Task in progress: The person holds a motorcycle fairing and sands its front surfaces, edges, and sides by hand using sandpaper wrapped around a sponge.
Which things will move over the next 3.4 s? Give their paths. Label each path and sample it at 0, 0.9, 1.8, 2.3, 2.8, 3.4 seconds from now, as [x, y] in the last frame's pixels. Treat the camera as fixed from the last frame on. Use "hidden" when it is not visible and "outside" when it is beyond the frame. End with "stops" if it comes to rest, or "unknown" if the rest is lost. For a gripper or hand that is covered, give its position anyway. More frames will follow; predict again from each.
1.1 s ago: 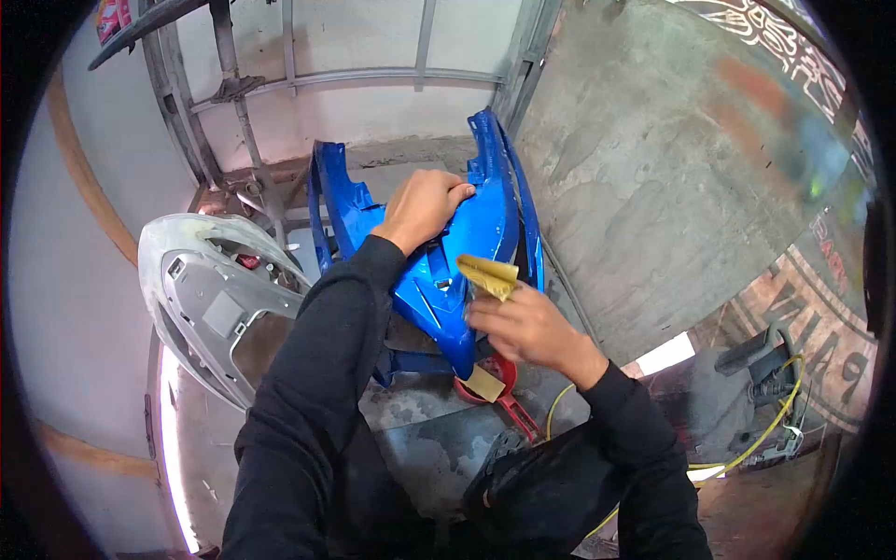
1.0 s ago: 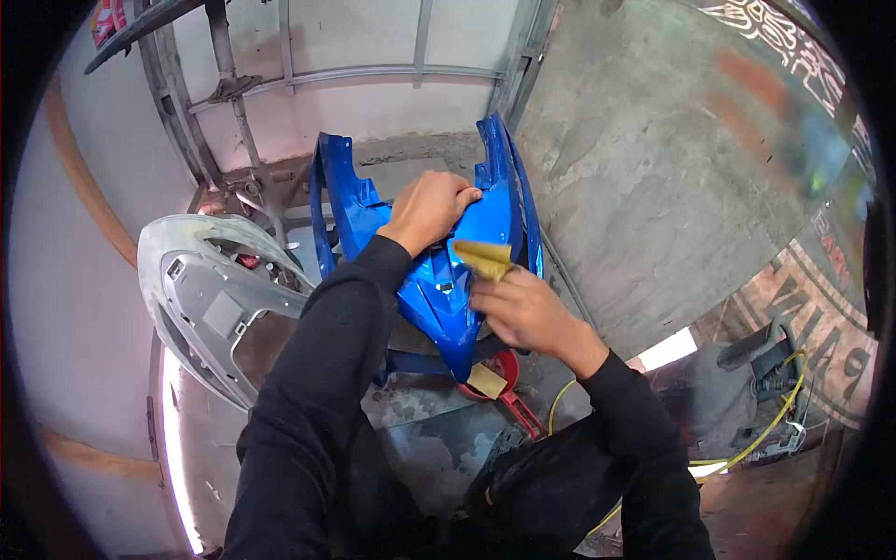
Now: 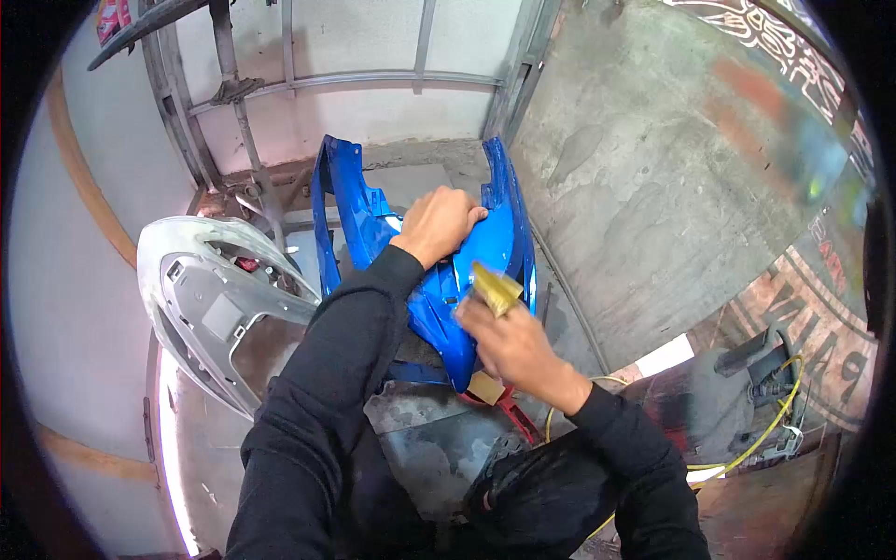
folded yellow sandpaper: [491, 293] [496, 288] [499, 299] [505, 288] [522, 262] [496, 298]

